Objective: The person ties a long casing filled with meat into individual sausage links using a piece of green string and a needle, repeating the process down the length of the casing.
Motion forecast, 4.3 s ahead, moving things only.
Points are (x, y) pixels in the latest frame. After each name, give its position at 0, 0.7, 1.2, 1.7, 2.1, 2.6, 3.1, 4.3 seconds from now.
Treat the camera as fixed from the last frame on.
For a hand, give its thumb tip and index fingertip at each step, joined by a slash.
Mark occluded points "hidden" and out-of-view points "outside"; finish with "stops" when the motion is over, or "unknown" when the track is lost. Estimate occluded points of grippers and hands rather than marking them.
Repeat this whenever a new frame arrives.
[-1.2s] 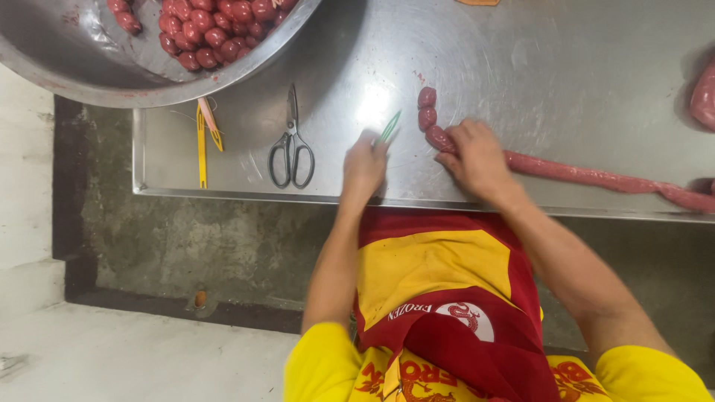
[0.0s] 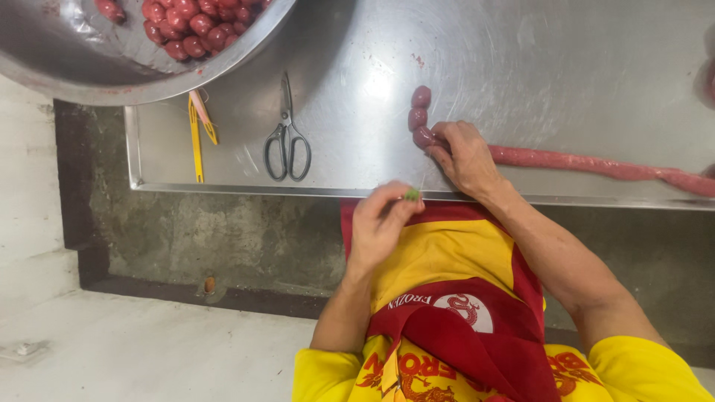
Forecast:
green netting needle with string: (412, 195) (423, 166) (359, 160) (568, 72) (399, 147) (386, 213) (176, 255) (403, 147)
long meat-filled sausage casing: (542, 160) (540, 161) (557, 174) (536, 175) (529, 170) (526, 163) (530, 174) (542, 166)
left hand: (415, 207)/(419, 196) (411, 178)/(420, 167) (342, 189)/(349, 182) (514, 93)/(518, 86) (381, 146)/(384, 136) (408, 222)/(417, 216) (255, 235)/(266, 209) (380, 159)/(385, 147)
right hand: (430, 151)/(437, 136) (435, 144)/(434, 137) (468, 135)/(471, 131) (426, 173)/(423, 168) (436, 161)/(432, 139) (418, 144)/(434, 136) (424, 139)/(431, 135) (452, 162)/(448, 144)

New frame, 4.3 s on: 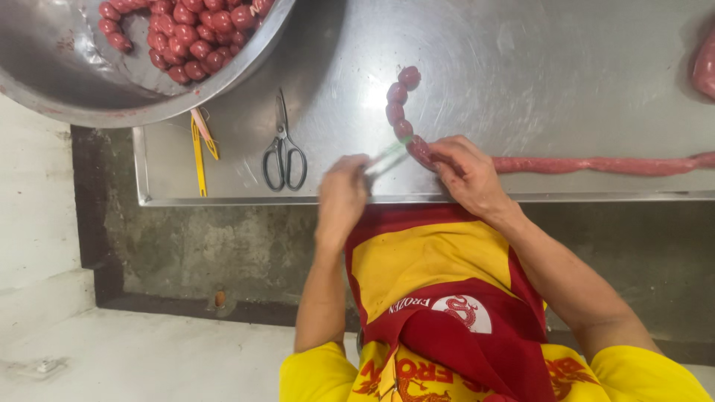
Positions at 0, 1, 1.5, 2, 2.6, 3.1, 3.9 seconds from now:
green netting needle with string: (388, 155) (444, 236) (252, 294) (426, 142) (395, 123) (390, 165) (391, 213)
long meat-filled sausage casing: (525, 164) (512, 161) (512, 170) (518, 167) (511, 165) (502, 169) (494, 165)
left hand: (366, 168)/(371, 156) (433, 226)/(444, 219) (320, 268)/(324, 251) (414, 157)/(411, 140) (396, 144)/(398, 123) (366, 175)/(370, 161) (398, 234)/(403, 229)
right hand: (437, 167)/(431, 149) (418, 158)/(430, 150) (411, 156)/(417, 151) (438, 157)/(443, 141) (432, 154)/(425, 142) (423, 159)/(417, 151) (410, 165)/(420, 153)

